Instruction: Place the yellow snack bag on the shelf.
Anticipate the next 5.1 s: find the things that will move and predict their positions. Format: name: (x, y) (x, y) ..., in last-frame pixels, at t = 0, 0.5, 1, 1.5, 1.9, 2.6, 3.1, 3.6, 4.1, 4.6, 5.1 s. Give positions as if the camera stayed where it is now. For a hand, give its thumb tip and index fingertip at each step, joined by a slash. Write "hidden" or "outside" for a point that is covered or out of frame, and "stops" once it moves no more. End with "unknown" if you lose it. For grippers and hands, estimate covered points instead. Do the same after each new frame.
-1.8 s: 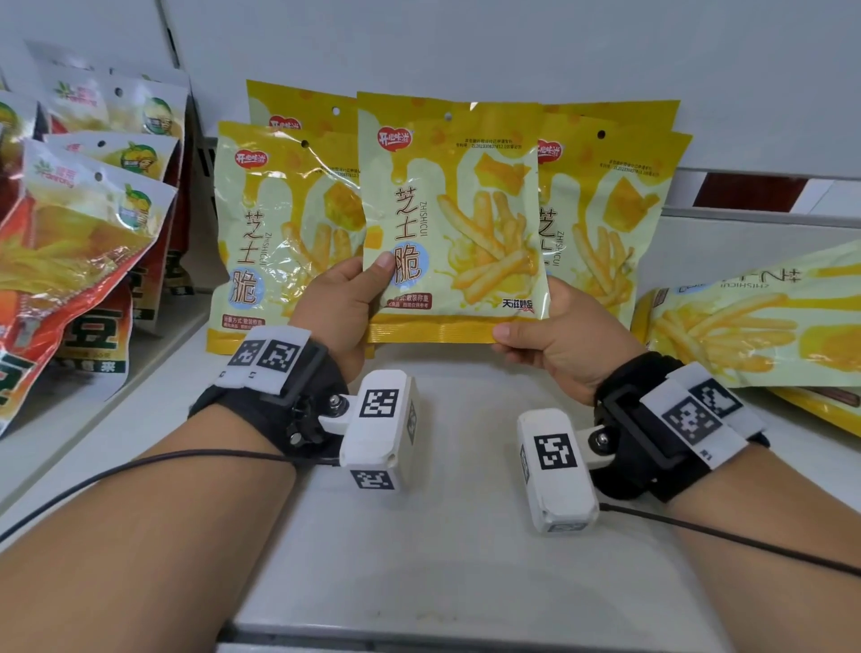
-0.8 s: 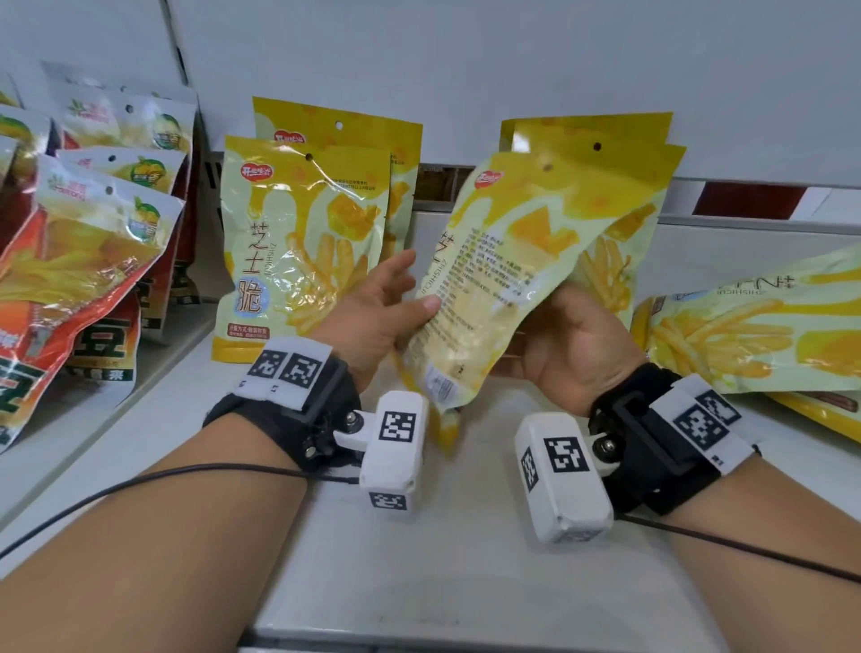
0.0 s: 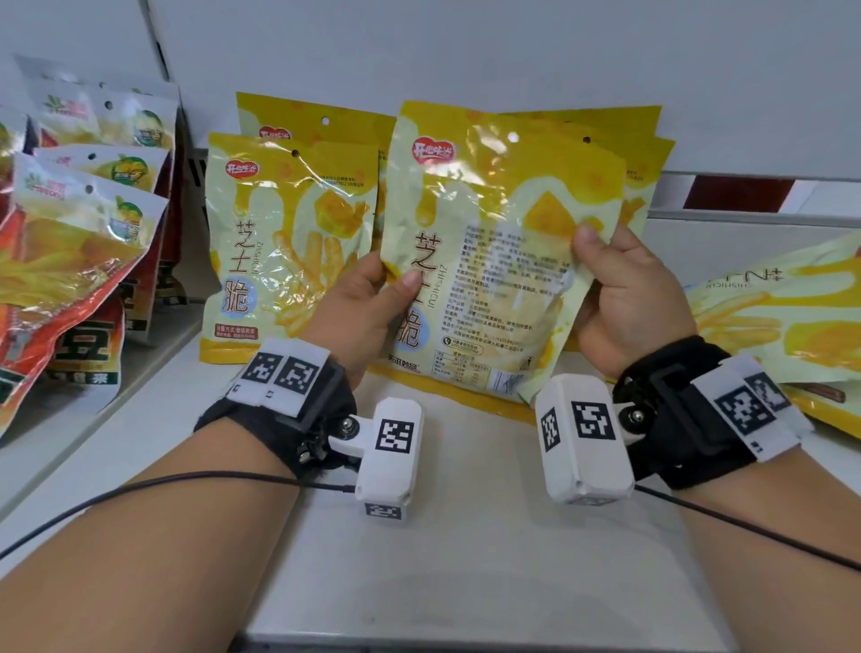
yellow cheese snack bag: (498, 256) (478, 230) (457, 234) (470, 197) (627, 221) (732, 256) (727, 318) (754, 322) stops
yellow cheese snack bag: (639, 202) (639, 202) (639, 202) (639, 202) (639, 202) (565, 229) (576, 231) (559, 235) (478, 246) (444, 257) (465, 257)
left hand: (415, 275)/(424, 259) (417, 293)/(422, 277) (401, 271)/(407, 256) (421, 261)/(432, 240) (511, 247)/(577, 282) (525, 293)/(491, 277) (521, 289)/(513, 274) (477, 293)/(484, 273) (394, 218)/(411, 211) (382, 240)/(363, 162) (395, 262)/(409, 271)
right hand: (563, 233)/(553, 211) (526, 271)/(518, 255) (518, 289)/(518, 279) (500, 269)/(520, 265) (565, 294)/(588, 272) (742, 343)/(774, 324) (816, 310)/outside (644, 223)/(649, 236) (576, 196)/(559, 197) (531, 248)/(523, 247) (516, 278)/(516, 272)

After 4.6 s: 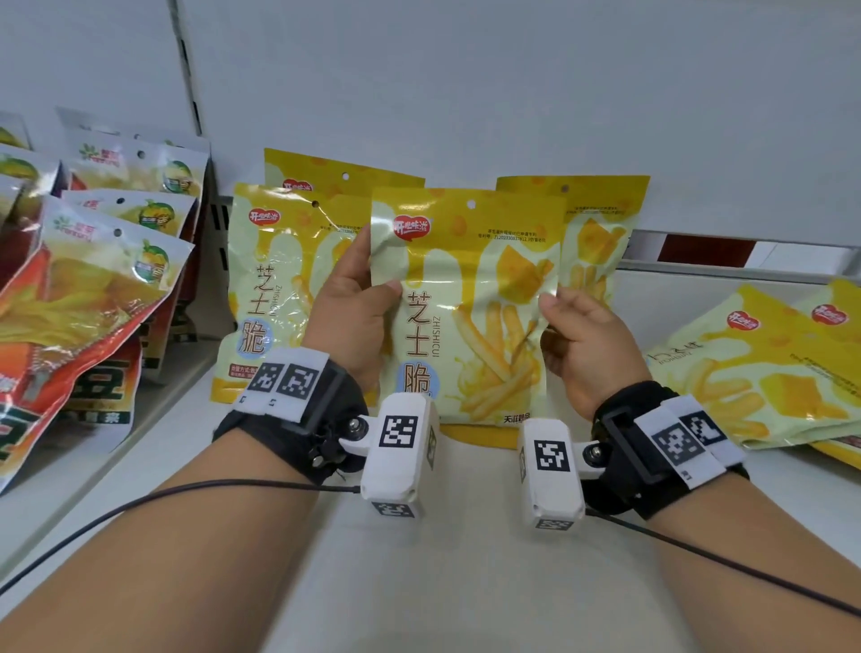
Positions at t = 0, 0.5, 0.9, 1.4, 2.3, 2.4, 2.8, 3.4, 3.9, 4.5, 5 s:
yellow cheese snack bag: (465, 312) (472, 310) (466, 312) (491, 283) (452, 238) (466, 238) (541, 249) (489, 273) (492, 296) (489, 335) (464, 312)
left hand: (399, 289)/(384, 219) (408, 309)/(423, 318) (392, 305)/(410, 315) (436, 332)/(446, 326) (415, 326)/(413, 293) (424, 320)/(426, 294) (420, 300)/(429, 305) (430, 323)/(419, 312) (427, 318)/(428, 310) (422, 328)/(436, 303) (402, 292)/(423, 284)
right hand: (536, 300)/(531, 300) (522, 326)/(522, 322) (531, 324)/(535, 310) (540, 317)/(527, 315) (521, 334)/(538, 315) (505, 341)/(512, 316) (502, 361)/(488, 332) (498, 384)/(500, 337) (518, 344)/(503, 324) (554, 293)/(543, 279) (566, 301)/(576, 296)

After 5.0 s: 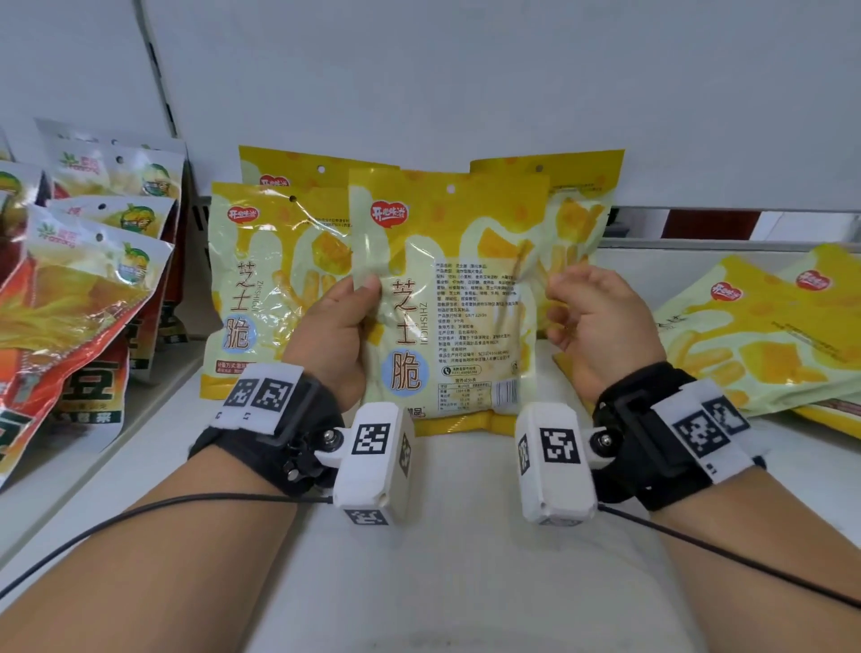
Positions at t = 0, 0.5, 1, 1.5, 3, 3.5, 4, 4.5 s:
yellow cheese snack bag: (448, 296) (556, 313) (704, 305) stops
yellow cheese snack bag: (576, 222) (576, 222) (576, 222) (545, 246) (425, 297) (445, 276) (441, 269) (424, 258)
left hand: (379, 278)/(400, 268) (468, 239)/(554, 283) (505, 271)/(509, 257) (524, 287)/(522, 277) (337, 243)/(364, 261) (406, 315)/(415, 313) (409, 343)/(415, 321) (396, 317)/(395, 303)
right hand: (543, 277)/(552, 272) (533, 331)/(538, 303) (745, 303)/(741, 310) (755, 343)/(771, 340) (490, 278)/(476, 281) (497, 292)/(486, 292) (490, 307)/(478, 301) (476, 363)/(472, 321)

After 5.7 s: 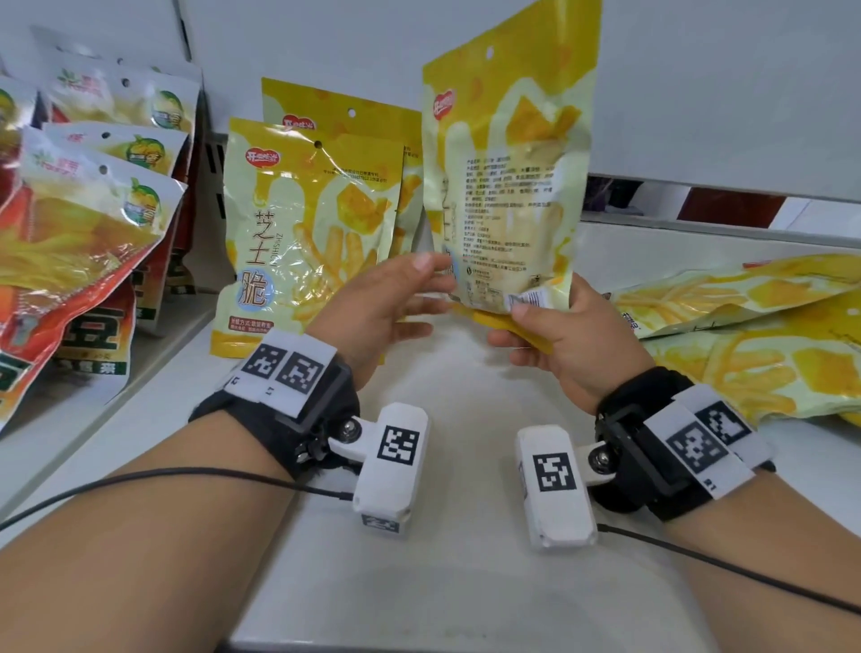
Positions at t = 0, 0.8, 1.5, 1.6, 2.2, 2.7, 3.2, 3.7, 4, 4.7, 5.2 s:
yellow cheese snack bag: (509, 182) (464, 236) (503, 245) (501, 248) (491, 258) (538, 276) (602, 284) (638, 352) stops
yellow cheese snack bag: (307, 242) (307, 242) (307, 242) (307, 242) (307, 242) (307, 242) (307, 242) (314, 246) (324, 263) (345, 272) (360, 229)
left hand: (437, 255)/(448, 256) (432, 266)/(419, 234) (421, 269)/(437, 253) (419, 259)/(437, 255) (405, 251)/(429, 257) (435, 219)/(525, 277) (449, 201)/(502, 246) (269, 254)/(217, 233) (258, 257)/(268, 256) (257, 248)/(267, 243) (264, 256)/(262, 266)
right hand: (506, 297)/(509, 272) (500, 346)/(495, 306) (558, 263)/(553, 256) (567, 250)/(557, 241) (591, 244)/(607, 247) (543, 275)/(556, 266) (675, 286)/(671, 262) (515, 245)/(551, 201) (405, 255)/(424, 243) (391, 280)/(372, 274) (395, 277)/(387, 285)

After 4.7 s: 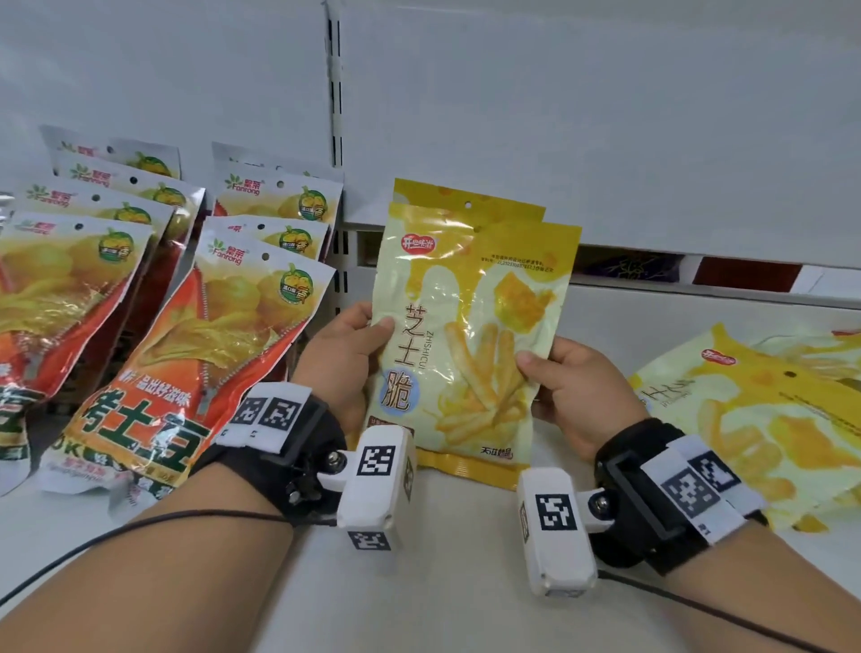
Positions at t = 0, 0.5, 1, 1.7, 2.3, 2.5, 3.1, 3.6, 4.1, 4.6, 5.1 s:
yellow cheese snack bag: (468, 343) (484, 306) (457, 298) (433, 274) (516, 295) (491, 294) (496, 297) (486, 327) (436, 292) (583, 316) (640, 396)
yellow cheese snack bag: (468, 205) (468, 205) (468, 205) (468, 205) (468, 205) (468, 205) (468, 205) (468, 205) (468, 205) (468, 205) (443, 283)
left hand: (392, 323)/(403, 319) (397, 330)/(397, 339) (384, 320)/(383, 330) (385, 307)/(384, 320) (428, 326)/(415, 309) (436, 340)/(422, 328) (443, 360)/(440, 322) (420, 335)/(425, 314) (389, 298)/(419, 286) (413, 293)/(419, 296) (403, 311)/(370, 296)
right hand: (516, 352)/(501, 347) (522, 350)/(517, 357) (499, 358)/(506, 345) (499, 349)/(527, 329) (503, 380)/(506, 315) (500, 379)/(493, 326) (513, 346)/(513, 323) (572, 295)/(528, 293) (535, 313)/(549, 318) (639, 319)/(615, 297) (714, 302)/(837, 232)

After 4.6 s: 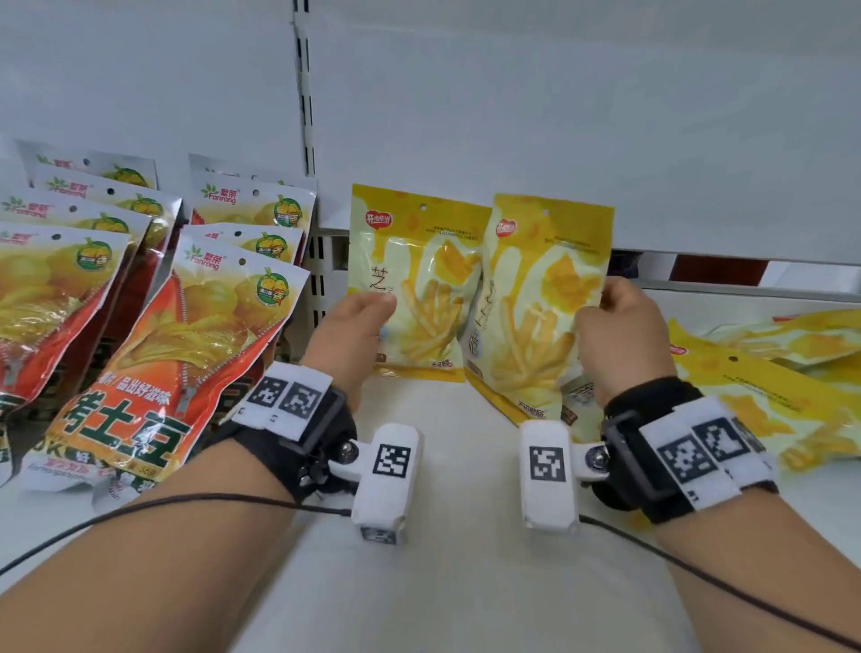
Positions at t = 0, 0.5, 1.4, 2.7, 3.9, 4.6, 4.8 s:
yellow cheese snack bag: (538, 307) (588, 378) stops
yellow cheese snack bag: (417, 283) (416, 284) (428, 307) (421, 254) (413, 227) (444, 283) (454, 280)
left hand: (384, 291)/(391, 295) (378, 310)/(347, 297) (346, 286)/(372, 306) (359, 316)/(362, 325) (351, 295)/(340, 323) (375, 319)/(375, 318) (385, 334)/(380, 321)
right hand: (591, 309)/(569, 290) (652, 291)/(753, 225) (491, 271)/(487, 291) (470, 330)/(471, 335) (437, 319)/(466, 304) (436, 346)/(425, 325) (457, 332)/(453, 302)

